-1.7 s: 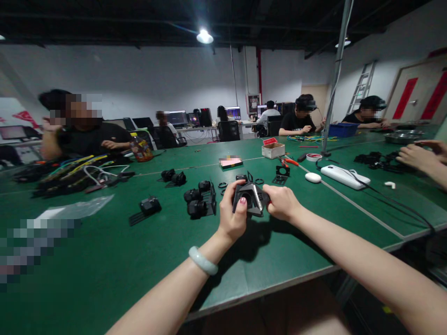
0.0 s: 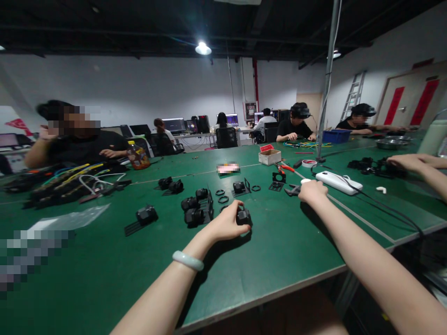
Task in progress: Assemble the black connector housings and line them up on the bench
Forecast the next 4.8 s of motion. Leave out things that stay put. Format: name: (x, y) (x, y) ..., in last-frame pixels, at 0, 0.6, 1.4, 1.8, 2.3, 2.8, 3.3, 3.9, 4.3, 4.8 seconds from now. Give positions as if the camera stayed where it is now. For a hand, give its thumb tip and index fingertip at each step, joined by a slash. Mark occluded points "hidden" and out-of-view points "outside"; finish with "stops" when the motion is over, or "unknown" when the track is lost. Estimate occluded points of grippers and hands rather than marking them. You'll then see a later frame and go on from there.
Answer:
red-handled adjustable wrench: (306, 195) (315, 202) stops
left hand: (249, 227)/(246, 207) (246, 225)/(245, 218) (246, 222)/(243, 218) (246, 222)/(244, 218) (245, 222)/(243, 218) (246, 220)/(243, 218) (246, 219)/(244, 217) (246, 219)/(244, 217) (246, 219)/(243, 217) (254, 228)/(246, 215)
right hand: (300, 193)/(303, 188) (252, 224)/(246, 214) (252, 222)/(250, 217) (252, 222)/(250, 217) (253, 221)/(251, 217) (252, 221)/(250, 216) (251, 221)/(250, 215) (251, 221)/(249, 215) (251, 221)/(248, 214) (254, 223)/(248, 214)

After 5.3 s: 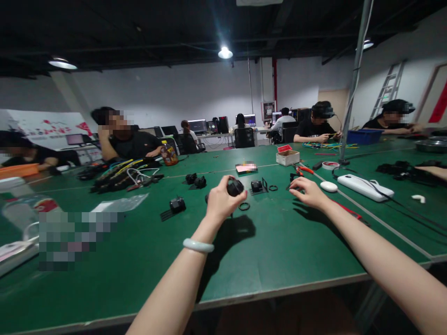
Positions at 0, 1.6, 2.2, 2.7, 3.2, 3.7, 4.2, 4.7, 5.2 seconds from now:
black connector housing: (235, 188) (180, 201) (178, 201) (178, 201) (178, 197) stops
black connector housing: (177, 206) hidden hidden hidden (164, 213) (165, 212) (168, 209) (172, 205) (172, 205)
left hand: (243, 194)/(234, 183) (192, 203)/(186, 195) (182, 209)/(182, 196) (180, 208)/(178, 198) (184, 203)/(180, 202) (181, 198)/(174, 197) (178, 188)/(165, 180) (270, 180)/(263, 171) (271, 179)/(265, 175)

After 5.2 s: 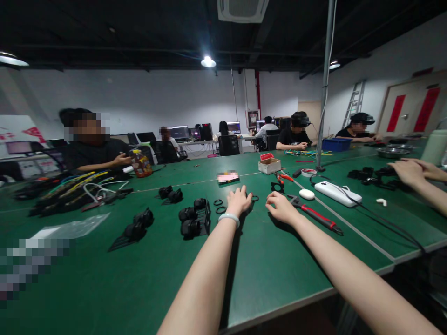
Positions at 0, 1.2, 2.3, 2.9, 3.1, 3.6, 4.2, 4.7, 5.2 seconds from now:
black ring nut: (255, 198) (255, 198) (260, 206) (264, 210) (263, 214) (261, 219) (257, 226) stops
left hand: (253, 193)/(247, 189) (254, 228)/(254, 227) (254, 237)/(253, 225) (241, 242)/(250, 217) (239, 239)/(247, 215) (244, 240)/(247, 225) (248, 241)/(247, 227) (249, 243)/(246, 225) (253, 243)/(247, 221)
right hand: (269, 205)/(268, 207) (265, 208)/(261, 200) (260, 209)/(259, 206) (261, 217)/(258, 204) (260, 220)/(258, 210) (258, 228)/(256, 226) (259, 226)/(253, 228) (258, 239)/(252, 227) (257, 241)/(252, 230)

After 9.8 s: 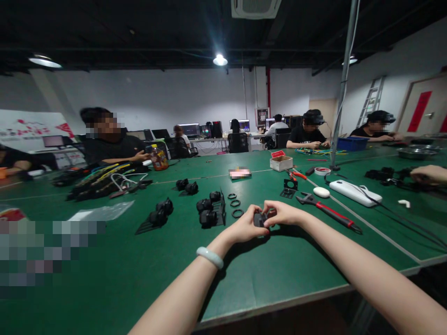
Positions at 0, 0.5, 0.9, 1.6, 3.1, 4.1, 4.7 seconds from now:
right hand: (268, 227)/(267, 217) (272, 229)/(267, 216) (271, 227)/(266, 215) (270, 224)/(266, 216) (265, 213)/(273, 222) (269, 213)/(268, 214) (272, 224)/(268, 219)

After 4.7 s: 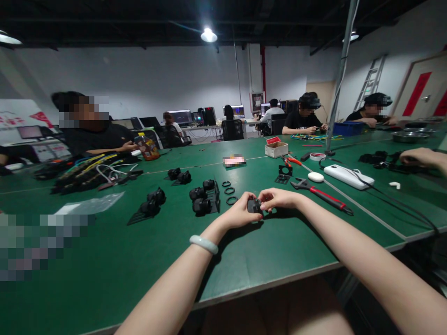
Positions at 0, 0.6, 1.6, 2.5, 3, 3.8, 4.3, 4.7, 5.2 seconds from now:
right hand: (264, 210)/(261, 206) (262, 205)/(261, 204) (264, 209)/(259, 204) (266, 212)/(260, 200) (264, 210)/(259, 201) (263, 206)/(260, 205) (262, 203)/(263, 206) (261, 201)/(262, 207) (264, 211)/(258, 201)

